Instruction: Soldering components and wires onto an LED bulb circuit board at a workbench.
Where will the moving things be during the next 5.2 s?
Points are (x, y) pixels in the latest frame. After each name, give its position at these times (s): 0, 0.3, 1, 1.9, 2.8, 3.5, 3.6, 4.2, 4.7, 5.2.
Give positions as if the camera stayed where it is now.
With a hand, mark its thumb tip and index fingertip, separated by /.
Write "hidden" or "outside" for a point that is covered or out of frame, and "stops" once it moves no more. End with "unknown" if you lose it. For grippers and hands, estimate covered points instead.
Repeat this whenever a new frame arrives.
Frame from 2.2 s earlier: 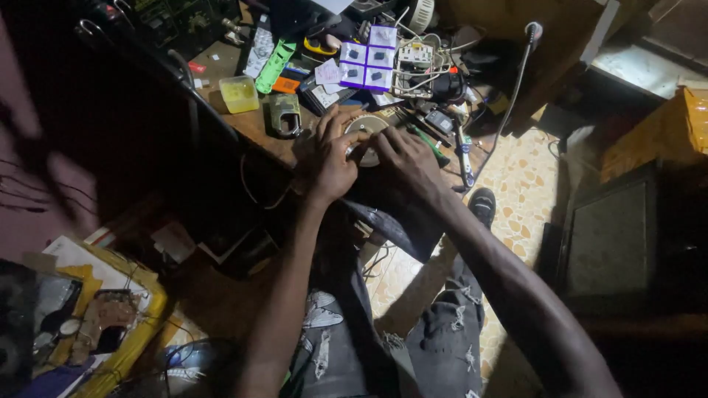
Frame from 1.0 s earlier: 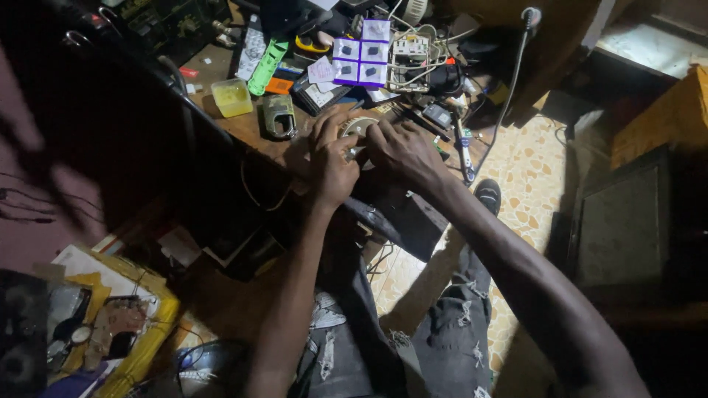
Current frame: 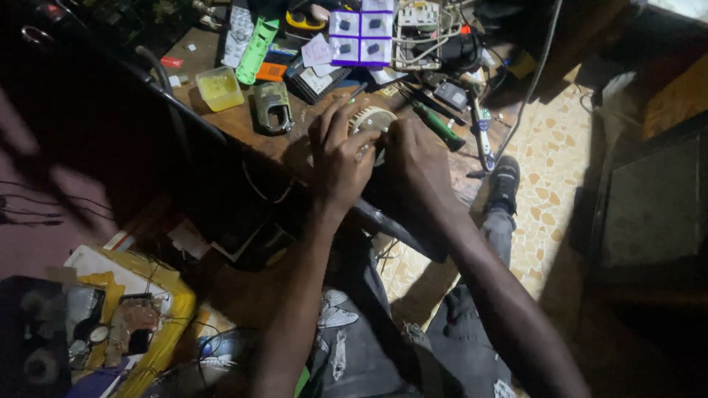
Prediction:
soldering iron with translucent handle: hidden hidden hidden hidden hidden outside outside (676, 245) (513, 204) (490, 192)
dark metal tweezers: hidden hidden hidden hidden hidden hidden hidden hidden (363, 207) (346, 215)
left hand: (378, 143)/(380, 138) (376, 134)/(378, 143) (383, 133)/(377, 139) (392, 142)/(380, 136) (366, 122)/(365, 122) (430, 199)/(426, 187) (435, 160)/(447, 154) (448, 86)/(487, 71) (376, 201)/(388, 202) (372, 215)/(374, 214)
right hand: (385, 138)/(391, 136) (383, 140)/(388, 137) (405, 146)/(398, 123) (515, 107)/(507, 96) outside outside outside outside/(707, 260) (522, 219)/(517, 217) (508, 193)/(495, 189)

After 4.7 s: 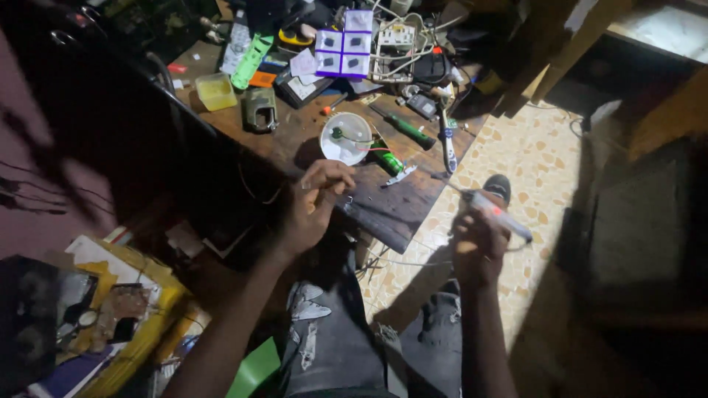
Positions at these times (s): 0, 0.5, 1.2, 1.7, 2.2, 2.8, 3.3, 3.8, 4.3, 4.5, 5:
soldering iron with translucent handle: (476, 199) (454, 187) (452, 186) (450, 187) (451, 159) (436, 154) stops
dark metal tweezers: (330, 186) (317, 195) (324, 186) (318, 180) (307, 152) (309, 147) stops
left hand: (342, 181)/(353, 183) (340, 197)/(342, 196) (345, 189)/(348, 191) (338, 180)/(338, 184) (325, 149)/(326, 153) (325, 141)/(327, 145) (328, 142)/(330, 147) stops
right hand: (483, 213)/(479, 212) (469, 187)/(459, 185) (462, 182)/(458, 186) (462, 182)/(458, 190) (461, 154)/(454, 154) (447, 148)/(439, 148) stops

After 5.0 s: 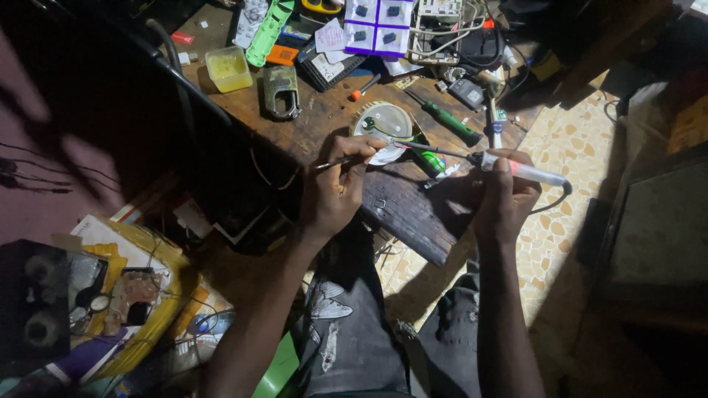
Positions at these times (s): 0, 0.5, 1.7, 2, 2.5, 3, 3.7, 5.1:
soldering iron with translucent handle: (486, 160) (484, 160) (485, 179) (481, 177) (474, 180) (477, 176) (486, 191) (465, 197)
dark metal tweezers: (348, 158) (347, 157) (379, 268) (372, 272) (360, 269) (362, 277) (352, 173) (349, 169)
left hand: (371, 150)/(373, 155) (370, 148)/(372, 154) (400, 266)/(422, 266) (403, 262)/(420, 271) (395, 257)/(400, 268) (386, 271)/(406, 272) (362, 157)/(378, 164) (369, 158)/(371, 162)
right hand: (503, 156)/(491, 151) (503, 156)/(489, 150) (451, 201)/(488, 181) (453, 211)/(486, 186) (452, 222)/(484, 190) (443, 211)/(475, 188) (488, 199)/(489, 187) (469, 203)/(472, 193)

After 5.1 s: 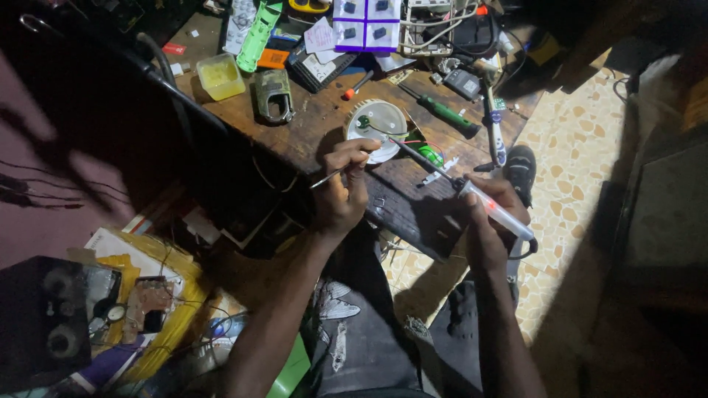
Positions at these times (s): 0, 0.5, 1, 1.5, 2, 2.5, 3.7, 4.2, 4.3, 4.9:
soldering iron with translucent handle: (467, 189) (467, 189) (466, 189) (465, 190) (464, 190) (464, 191) (468, 191) (494, 204) (490, 209) (477, 234)
dark metal tweezers: (344, 168) (344, 168) (344, 168) (345, 169) (346, 168) (344, 169) (343, 166) (351, 184) (355, 187) (344, 173)
left hand: (364, 156)/(366, 160) (365, 156)/(366, 159) (367, 156)/(366, 162) (367, 157)/(366, 162) (368, 157)/(367, 161) (366, 156)/(366, 162) (363, 156)/(363, 158) (371, 179)/(370, 181) (376, 181)/(371, 182) (367, 176)/(361, 173)
right hand: (471, 195)/(474, 185) (469, 197)/(471, 187) (470, 197)/(472, 186) (466, 196)/(468, 183) (468, 200)/(472, 187) (470, 199)/(472, 185) (471, 197)/(472, 186) (500, 212)/(495, 201) (494, 215)/(492, 201) (477, 240)/(480, 227)

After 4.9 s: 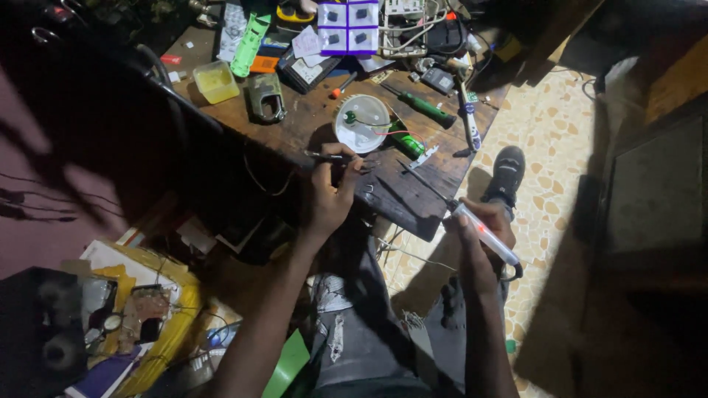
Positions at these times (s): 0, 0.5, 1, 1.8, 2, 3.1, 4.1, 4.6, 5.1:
soldering iron with translucent handle: (460, 210) (481, 224) (490, 229) (490, 224) (488, 223) (501, 209) (499, 228) (498, 209) (495, 205)
dark metal tweezers: (336, 158) (234, 134) (267, 82) (287, 56) (285, 53) (275, 33) (404, 169) (398, 156) (402, 155)
left hand: (357, 160)/(352, 159) (265, 139)/(260, 134) (280, 96)/(287, 91) (298, 71)/(301, 71) (299, 71)/(300, 67) (301, 52)/(297, 58) (429, 190)/(427, 193) (420, 172)/(420, 179) (422, 167)/(422, 174)
right hand: (460, 214)/(463, 204) (482, 233)/(487, 215) (491, 240)/(495, 223) (492, 236)/(494, 219) (491, 233)/(492, 217) (500, 233)/(492, 220) (432, 234)/(472, 230) (456, 242)/(480, 213) (433, 215)/(468, 211)

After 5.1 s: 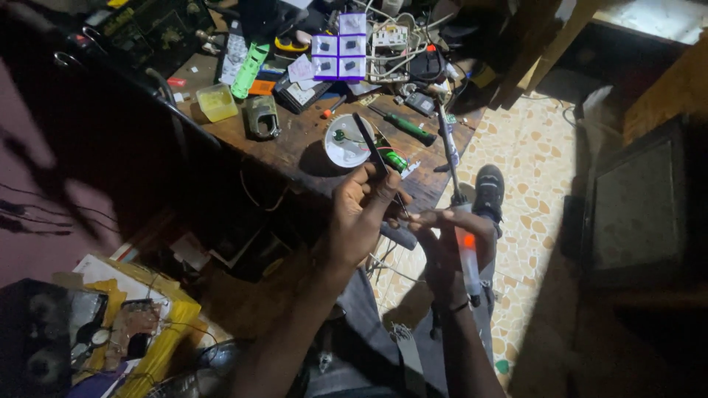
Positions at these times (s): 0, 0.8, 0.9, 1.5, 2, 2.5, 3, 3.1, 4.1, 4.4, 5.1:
soldering iron with translucent handle: (461, 209) (448, 190) (449, 188) (441, 184) (442, 181) (436, 180) (444, 192) (442, 200) (427, 182) stops
dark metal tweezers: (378, 164) (376, 152) (377, 148) (371, 148) (371, 147) (364, 145) (324, 127) (316, 127) (327, 123) stops
left hand: (395, 174)/(397, 181) (402, 173)/(401, 181) (402, 171)/(401, 180) (396, 170)/(393, 171) (397, 172)/(394, 175) (393, 172)/(390, 172) (347, 135)/(341, 136) (340, 136)/(334, 139) (347, 134)/(342, 135) stops
right hand: (407, 219)/(438, 214) (405, 206)/(424, 195) (401, 202)/(419, 195) (407, 200)/(420, 190) (414, 201)/(431, 191) (392, 195)/(411, 184) (439, 204)/(451, 185) (438, 208)/(448, 195) (434, 179)/(434, 180) (425, 181)/(426, 181) (431, 178)/(430, 177)

